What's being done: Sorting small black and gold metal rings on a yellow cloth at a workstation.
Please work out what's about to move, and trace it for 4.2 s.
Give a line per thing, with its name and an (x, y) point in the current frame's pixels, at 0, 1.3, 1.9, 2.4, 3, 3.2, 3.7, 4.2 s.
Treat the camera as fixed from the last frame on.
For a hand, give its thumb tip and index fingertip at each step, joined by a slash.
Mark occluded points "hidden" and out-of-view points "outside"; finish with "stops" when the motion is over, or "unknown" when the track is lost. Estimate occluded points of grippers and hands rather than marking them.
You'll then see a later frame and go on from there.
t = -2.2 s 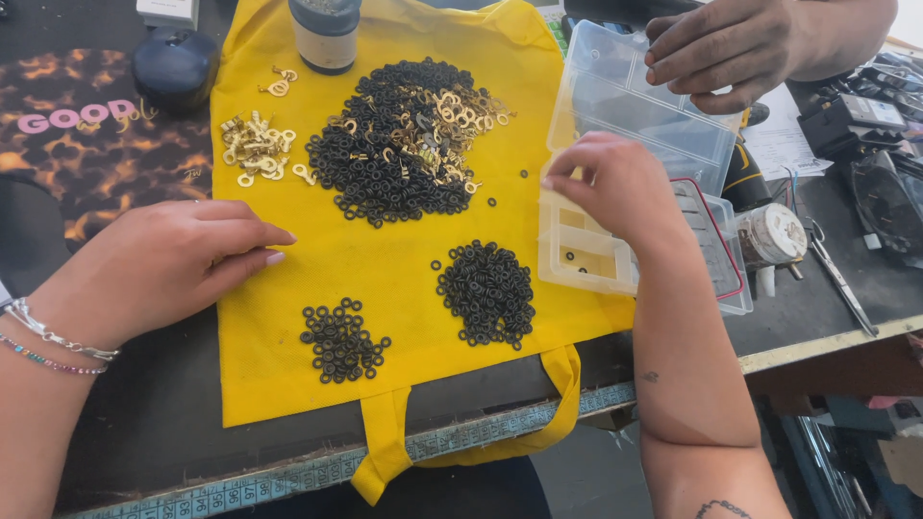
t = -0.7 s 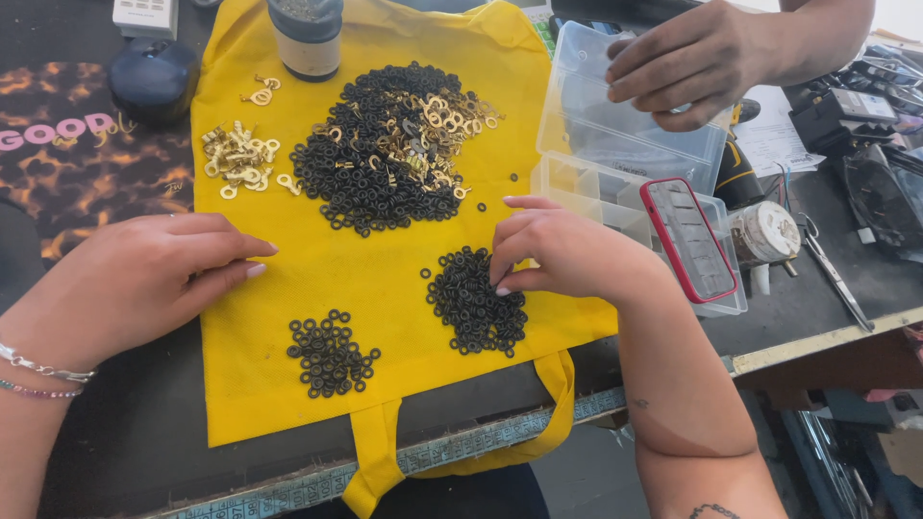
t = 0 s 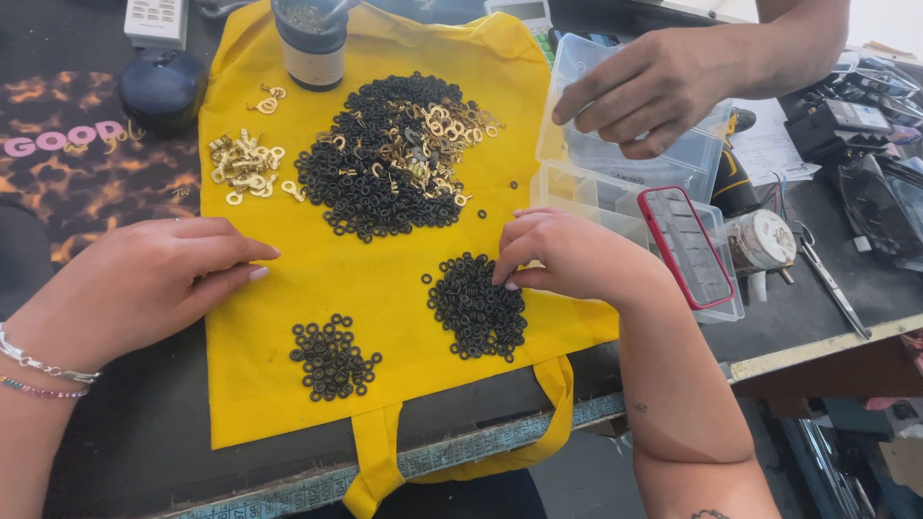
small black ring: (482, 213) (482, 213) (482, 213) (482, 213) (482, 213) (495, 213) (456, 234) hidden
right hand: (509, 289)/(498, 289) (521, 217)/(501, 217) (517, 208)/(507, 194) (425, 280)/(424, 273) (492, 200)/(496, 201) (498, 212)/(501, 211) (457, 237)/(458, 233) (474, 215)/(478, 219)

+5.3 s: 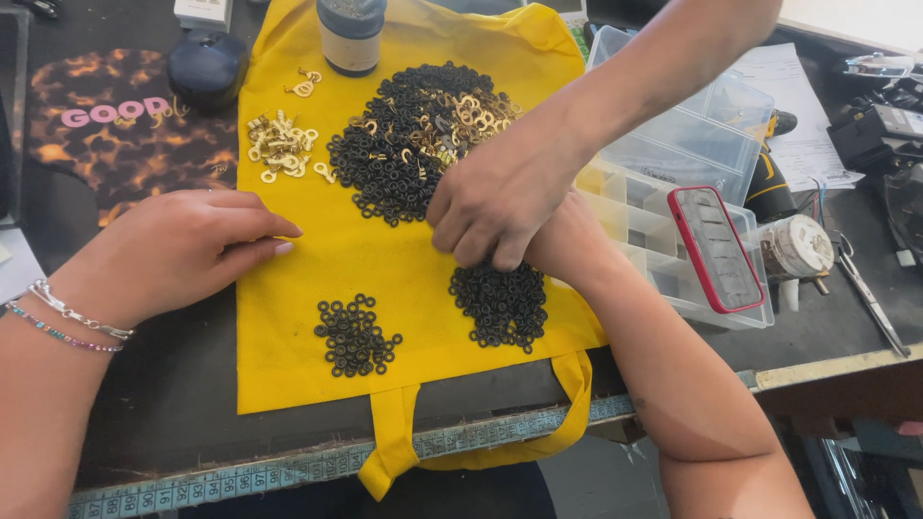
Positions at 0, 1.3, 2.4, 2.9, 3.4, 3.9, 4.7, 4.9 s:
small black ring: hidden hidden hidden hidden hidden hidden (383, 228) (389, 259)
left hand: (281, 249)/(292, 239) (278, 251)/(290, 241) (271, 249)/(285, 242) (271, 246)/(285, 236) (295, 242)/(315, 221) (380, 235)/(394, 214) (364, 226)/(375, 227) (370, 245)/(390, 258)
right hand: (470, 272)/(504, 225) (482, 279)/(458, 272) (525, 324)/(533, 313) (553, 193)/(552, 193) (524, 212)/(500, 206) (534, 219)/(519, 211) (471, 248)/(468, 243) (470, 248)/(470, 243)

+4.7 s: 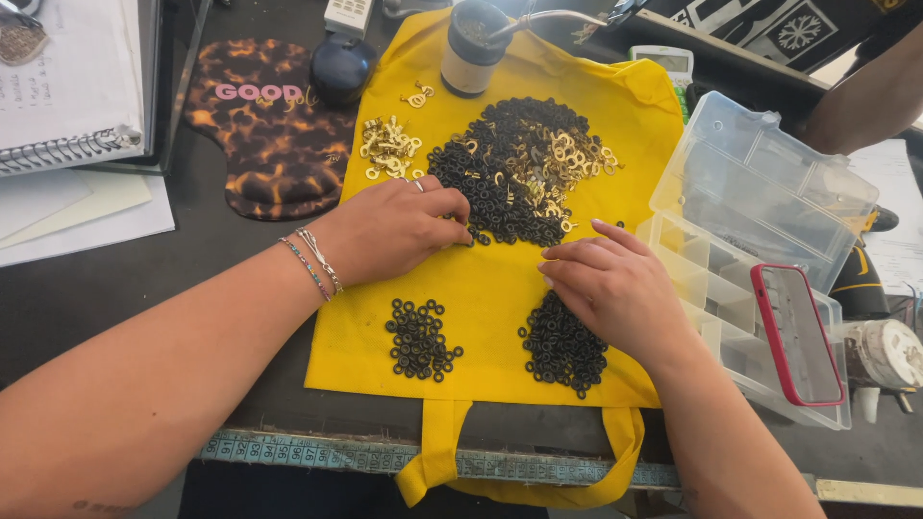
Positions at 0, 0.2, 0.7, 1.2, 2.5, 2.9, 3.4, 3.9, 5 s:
small black ring: (469, 242) (470, 273) (451, 298) hidden hidden hidden hidden hidden hidden
small black ring: hidden hidden hidden (455, 238) (476, 297) (478, 308) (517, 307) hidden hidden
left hand: (452, 237)/(460, 240) (456, 256)/(470, 272) (439, 273)/(457, 299) (436, 235)/(453, 235) (474, 299)/(475, 297) (461, 251)/(461, 252) (449, 250)/(447, 239) (452, 257)/(445, 243) (452, 291)/(494, 283)
right hand: (549, 279)/(547, 274) (548, 280)/(548, 275) (556, 277)/(553, 272) (561, 274)/(559, 269) (548, 286)/(547, 281) (509, 314)/(505, 302) (522, 331)/(523, 313) (530, 335)/(529, 324) (538, 323)/(531, 312)

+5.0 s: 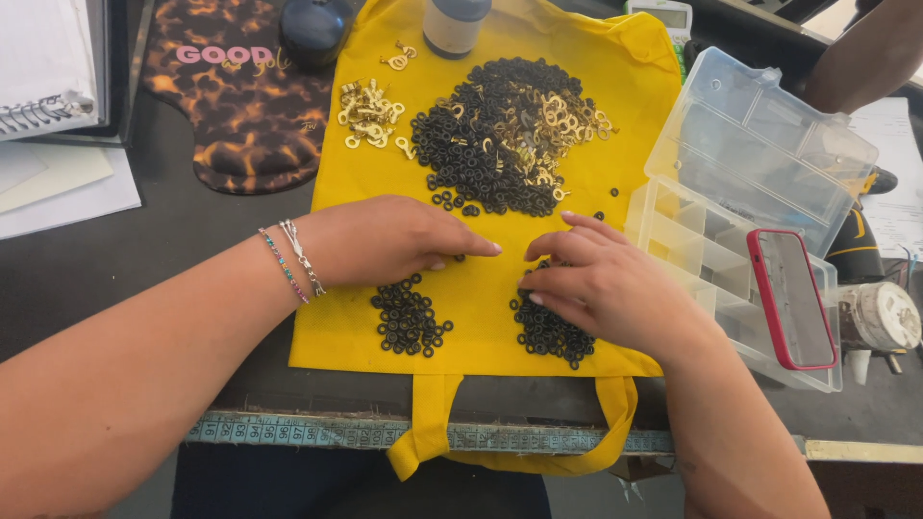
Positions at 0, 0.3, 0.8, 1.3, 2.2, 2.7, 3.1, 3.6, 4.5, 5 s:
small black ring: (460, 257) (465, 269) (473, 274) hidden hidden hidden hidden hidden hidden hidden
small black ring: hidden hidden hidden hidden hidden hidden hidden (468, 239) (482, 270) (482, 270)
small black ring: hidden hidden hidden hidden hidden hidden hidden hidden (466, 238) (473, 261)
left hand: (440, 265)/(484, 255) (434, 247)/(481, 242) (437, 228)/(483, 218) (425, 218)/(471, 187) (426, 227)/(472, 225) (429, 227)/(470, 228) (429, 229)/(470, 230) (434, 245)/(488, 219) (432, 246)/(489, 222) (434, 267)/(504, 251)
right hand: (529, 296)/(522, 284) (538, 287)/(532, 278) (495, 305)/(473, 280) (523, 307)/(522, 299) (515, 285)/(525, 278) (610, 205)/(610, 199) (609, 207)/(604, 204) (617, 186)/(613, 176) (521, 262)/(514, 255) (510, 276)/(498, 261)

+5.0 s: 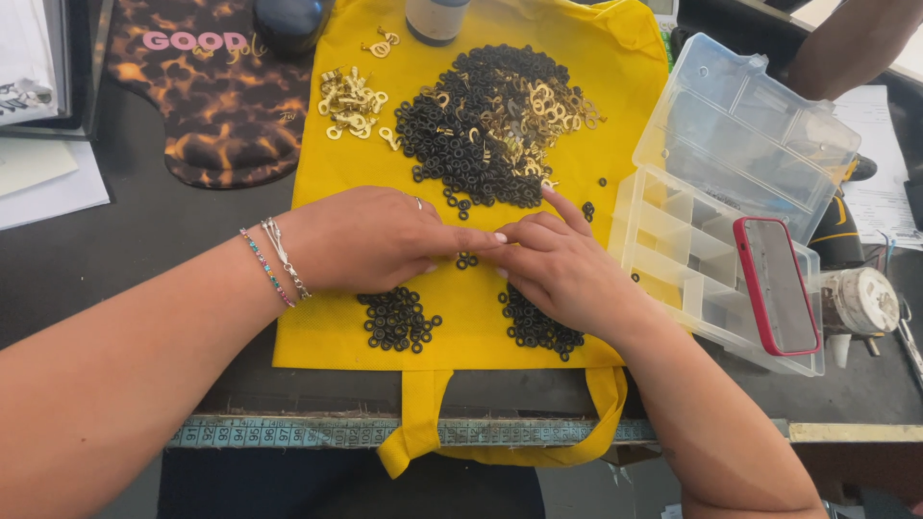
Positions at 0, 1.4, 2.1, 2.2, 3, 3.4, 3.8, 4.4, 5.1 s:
left hand: (424, 261)/(494, 243) (421, 247)/(490, 228) (422, 245)/(490, 228) (420, 247)/(490, 229) (430, 272)/(502, 245) (422, 219)/(475, 193) (423, 205)/(465, 178) (457, 281)/(474, 258) (450, 285)/(468, 245)
right hand: (500, 268)/(488, 253) (520, 295)/(494, 288) (499, 300)/(500, 296) (494, 285)/(498, 275) (493, 275)/(491, 254) (473, 286)/(448, 249) (528, 315)/(496, 302) (522, 273)/(508, 262) (507, 272)/(493, 236)

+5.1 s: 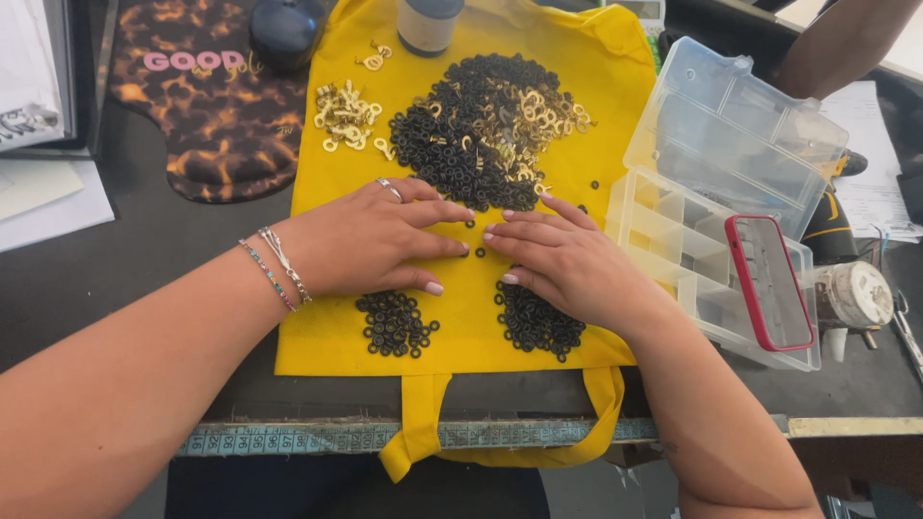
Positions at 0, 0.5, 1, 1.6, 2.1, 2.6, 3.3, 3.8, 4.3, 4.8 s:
small black ring: hidden hidden (444, 241) (449, 255) (449, 255) (449, 255) (449, 255) (460, 257) (450, 253) (447, 253)
left hand: (446, 292)/(463, 252) (465, 286)/(471, 233) (440, 288)/(454, 259) (437, 253)/(461, 228) (438, 275)/(448, 233) (440, 280)/(448, 250) (425, 299)/(420, 292) (455, 253)/(457, 245) (437, 252)/(469, 238) (434, 250)/(469, 228)
right hand: (501, 278)/(486, 243) (499, 280)/(492, 248) (502, 278)/(490, 249) (504, 280)/(491, 251) (501, 284)/(487, 258) (498, 293)/(485, 267) (491, 296)/(485, 284) (492, 282)/(489, 271) (487, 284)/(483, 260) (483, 284)/(473, 258)

